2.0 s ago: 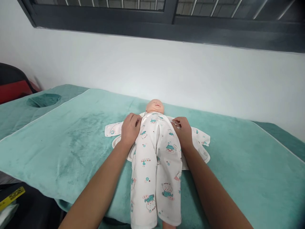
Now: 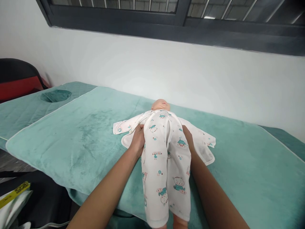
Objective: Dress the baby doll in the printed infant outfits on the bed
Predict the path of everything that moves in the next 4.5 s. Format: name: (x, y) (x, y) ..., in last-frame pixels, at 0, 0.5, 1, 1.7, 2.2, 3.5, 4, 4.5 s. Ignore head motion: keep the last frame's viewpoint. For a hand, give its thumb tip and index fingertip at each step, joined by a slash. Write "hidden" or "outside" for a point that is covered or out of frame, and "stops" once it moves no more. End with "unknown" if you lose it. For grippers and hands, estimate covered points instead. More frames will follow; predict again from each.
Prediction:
white printed baby pants: (166, 161) (165, 160) (165, 159) (165, 161) (166, 162) (168, 173) (168, 176) (169, 179)
left hand: (152, 128)/(152, 127) (156, 128)/(154, 125) (156, 129)/(158, 125) (147, 159)/(154, 152) (144, 194)/(145, 192) unknown
right hand: (177, 132)/(178, 132) (174, 133)/(174, 134) (175, 132)/(172, 131) (184, 174)/(177, 159) (190, 211)/(190, 211) outside unknown

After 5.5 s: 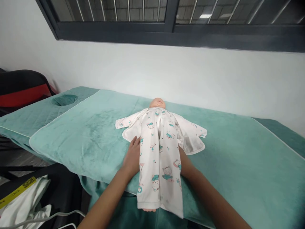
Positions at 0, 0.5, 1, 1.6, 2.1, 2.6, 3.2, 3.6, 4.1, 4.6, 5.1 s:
left hand: (151, 152)/(153, 136) (145, 150)/(148, 150) (138, 157)/(143, 159) (131, 132)/(127, 130) (128, 132)/(127, 132) (138, 118)/(141, 121) (158, 134)/(163, 129) (166, 132)/(175, 130) (148, 143)/(151, 139) (149, 142)/(151, 146) (124, 127)/(122, 123)
right hand: (163, 153)/(159, 146) (166, 155)/(161, 145) (184, 158)/(175, 160) (197, 141)/(200, 139) (172, 131)/(173, 132) (162, 158)/(157, 152) (155, 113)/(158, 116) (155, 105)/(159, 104) (150, 107)/(153, 105) (163, 115)/(162, 109) (160, 116)/(155, 113)

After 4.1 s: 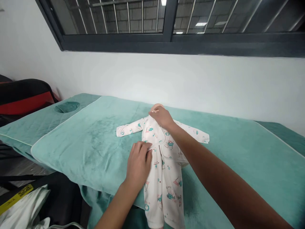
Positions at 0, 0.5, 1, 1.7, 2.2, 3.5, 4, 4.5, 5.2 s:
left hand: (149, 151)/(153, 146) (150, 150)/(152, 153) (124, 133)/(123, 130) (157, 114)/(159, 117) (158, 111)/(157, 115) (160, 113)/(159, 113) (161, 115)/(159, 113) (160, 116)/(158, 112) (156, 115)/(161, 113)
right hand: (150, 113)/(153, 111) (163, 121)/(162, 115) (161, 122)/(156, 119) (161, 119)/(165, 121) (165, 114)/(166, 118) (160, 115)/(159, 114) (162, 115)/(161, 114) (161, 118)/(160, 115) (160, 117)/(161, 115)

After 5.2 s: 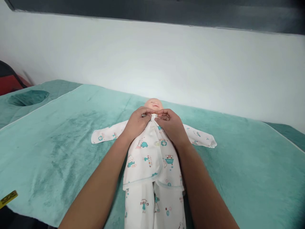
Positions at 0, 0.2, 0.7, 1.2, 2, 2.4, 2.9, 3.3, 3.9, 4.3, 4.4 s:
left hand: (151, 116)/(157, 113) (151, 115)/(158, 114) (151, 116)/(158, 116) (154, 114)/(157, 113) (154, 131)/(153, 131) (156, 126)/(152, 129) (158, 125)/(153, 129) (159, 125)/(151, 131) (157, 126)/(146, 132) (152, 131)/(148, 133) (150, 131)/(148, 133)
right hand: (156, 119)/(158, 115) (157, 118)/(157, 115) (158, 115)/(156, 115) (163, 113)/(162, 113) (157, 139)/(164, 140) (159, 125)/(163, 133) (157, 123)/(160, 132) (158, 122)/(160, 133) (155, 135)/(157, 129) stops

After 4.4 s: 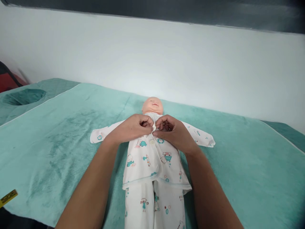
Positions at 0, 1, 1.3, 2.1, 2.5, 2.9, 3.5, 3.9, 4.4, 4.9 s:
left hand: (150, 130)/(148, 132) (156, 121)/(152, 126) (155, 126)/(149, 135) (154, 150)/(151, 149) (154, 149)/(150, 146) (158, 147)/(154, 143) (159, 145)/(154, 139) (159, 144)/(154, 138) (158, 144)/(154, 139) (155, 147)/(156, 139)
right hand: (154, 134)/(157, 127) (158, 124)/(160, 128) (157, 133)/(167, 141) (159, 147)/(171, 150) (155, 143)/(159, 148) (158, 141)/(165, 145) (157, 140)/(163, 144) (157, 140)/(163, 145) (159, 140)/(161, 149) (159, 152)/(161, 144)

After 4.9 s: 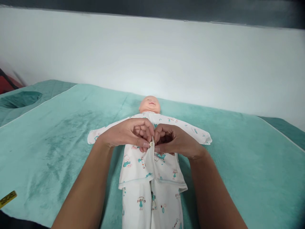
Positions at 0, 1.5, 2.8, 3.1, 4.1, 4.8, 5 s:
left hand: (151, 146)/(151, 138) (150, 147)/(149, 144) (146, 145)/(146, 137) (143, 144)/(145, 137) (152, 142)/(150, 138) stops
right hand: (155, 151)/(157, 143) (152, 150)/(157, 142) (151, 151)/(157, 142) (152, 144)/(157, 141) stops

